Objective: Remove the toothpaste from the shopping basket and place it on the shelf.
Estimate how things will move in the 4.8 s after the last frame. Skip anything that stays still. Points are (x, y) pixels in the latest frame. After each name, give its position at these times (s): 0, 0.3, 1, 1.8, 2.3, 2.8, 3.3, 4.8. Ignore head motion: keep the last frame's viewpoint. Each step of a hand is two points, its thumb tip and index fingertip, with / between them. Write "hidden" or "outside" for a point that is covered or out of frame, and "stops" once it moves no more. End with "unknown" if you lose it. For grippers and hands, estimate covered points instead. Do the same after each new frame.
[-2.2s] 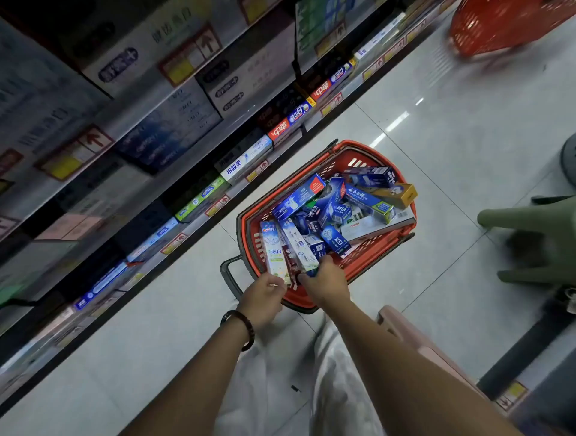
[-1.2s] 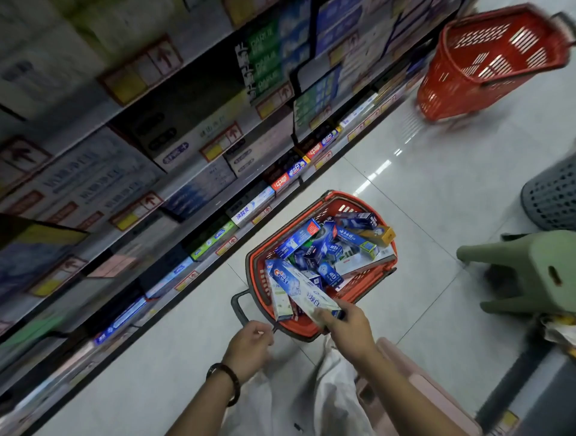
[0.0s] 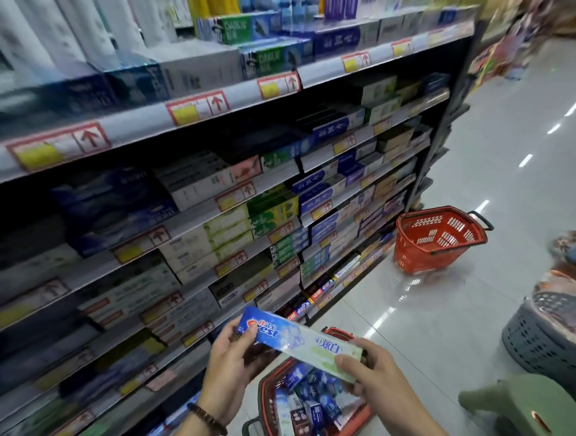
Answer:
blue and pale green Crest toothpaste box: (301, 343) (302, 326) (310, 262) (239, 283) (107, 335) outside outside outside
left hand: (257, 329)/(258, 321) (256, 318)/(252, 310) (253, 267)/(249, 259) (156, 313)/(158, 301) outside outside outside outside
right hand: (332, 360)/(335, 356) (340, 337)/(348, 334) (367, 267)/(367, 259) (304, 265)/(301, 256) (192, 299)/(189, 290) (64, 340)/(68, 317) (23, 313)/(27, 298) (45, 224)/(42, 231)

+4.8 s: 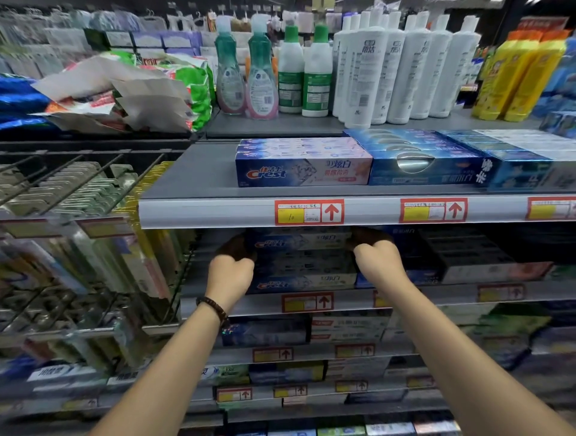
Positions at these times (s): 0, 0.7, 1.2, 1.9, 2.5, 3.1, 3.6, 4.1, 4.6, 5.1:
blue and pale green Crest toothpaste box: (299, 239) (299, 240) (300, 240) (300, 241) (298, 233) (298, 234) (300, 235) (298, 235) (297, 227) (297, 227)
left hand: (247, 264)/(255, 256) (248, 262)/(259, 245) (253, 261)/(257, 237) (252, 261)/(258, 236) (260, 268)/(263, 253) (265, 266)/(262, 254) (269, 266)/(263, 246) (267, 265)/(264, 245) (266, 270)/(245, 250) (287, 290)/(273, 261)
right hand: (358, 256)/(362, 263) (349, 254)/(350, 251) (348, 252)/(349, 249) (363, 263)/(363, 266) (345, 263)/(346, 266) (341, 267)/(351, 281) (344, 268)/(350, 277) (347, 269)/(353, 279) (365, 269)/(372, 261) (372, 298)/(378, 270)

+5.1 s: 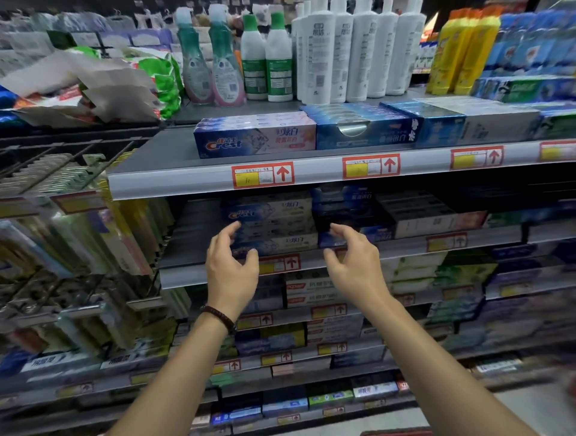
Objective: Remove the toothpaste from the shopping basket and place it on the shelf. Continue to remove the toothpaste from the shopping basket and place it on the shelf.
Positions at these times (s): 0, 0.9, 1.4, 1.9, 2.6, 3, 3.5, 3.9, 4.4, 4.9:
left hand: (252, 248)/(238, 224) (373, 375)/(375, 356) outside outside outside outside outside outside outside outside
right hand: (327, 248)/(332, 225) (430, 408)/(433, 385) outside outside outside outside outside outside outside outside

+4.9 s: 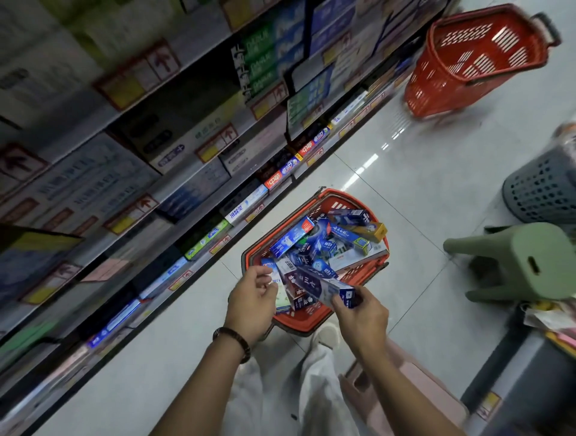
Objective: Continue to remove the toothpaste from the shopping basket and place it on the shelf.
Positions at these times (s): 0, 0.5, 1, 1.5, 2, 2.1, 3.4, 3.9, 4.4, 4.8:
navy and white Yunnan Sanqi toothpaste box: (325, 286) (333, 269) (316, 236) (326, 155) (370, 54) (388, 47) outside outside outside outside
left hand: (273, 283)/(272, 271) (251, 255)/(254, 241) (207, 226)/(233, 231) (151, 230)/(140, 173) unknown
right hand: (336, 295)/(343, 291) (383, 286)/(389, 284) (461, 264)/(468, 264) unknown

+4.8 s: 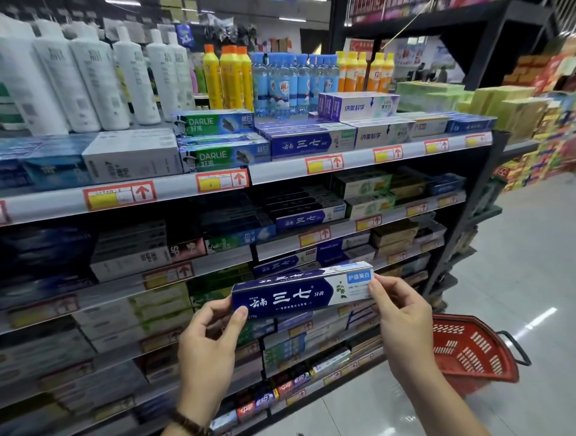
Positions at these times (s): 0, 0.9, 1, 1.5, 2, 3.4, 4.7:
navy and white Yunnan Sanqi toothpaste box: (303, 290) (346, 246) (350, 243) (341, 228) (319, 213) (310, 203) (308, 202)
left hand: (243, 310)/(239, 304) (323, 270)/(310, 260) (329, 267)/(315, 256) (318, 252)/(303, 234) (296, 231)/(279, 211) (291, 217)/(288, 213) (293, 215)/(281, 209)
right hand: (375, 282)/(368, 280) (396, 230)/(392, 225) (399, 227)/(396, 223) (386, 217)/(385, 208) (361, 214)/(359, 201) (348, 207)/(354, 192) (345, 204)/(353, 189)

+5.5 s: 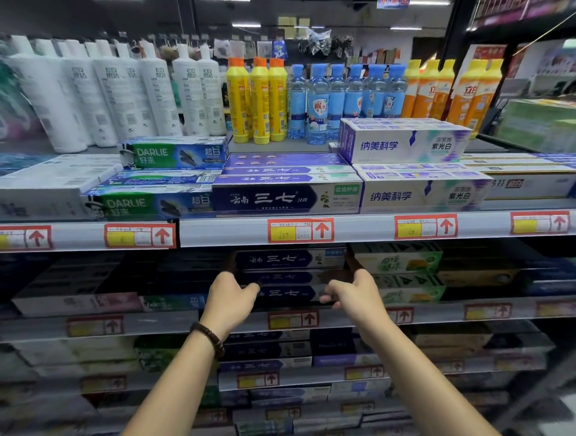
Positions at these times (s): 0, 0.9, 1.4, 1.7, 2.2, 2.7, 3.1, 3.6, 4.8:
left hand: (253, 286)/(239, 270) (233, 323)/(227, 304) (207, 400)/(204, 379) outside outside outside outside outside outside
right hand: (330, 289)/(341, 270) (318, 324)/(316, 313) (285, 386)/(281, 373) outside/(263, 430) outside outside outside outside outside

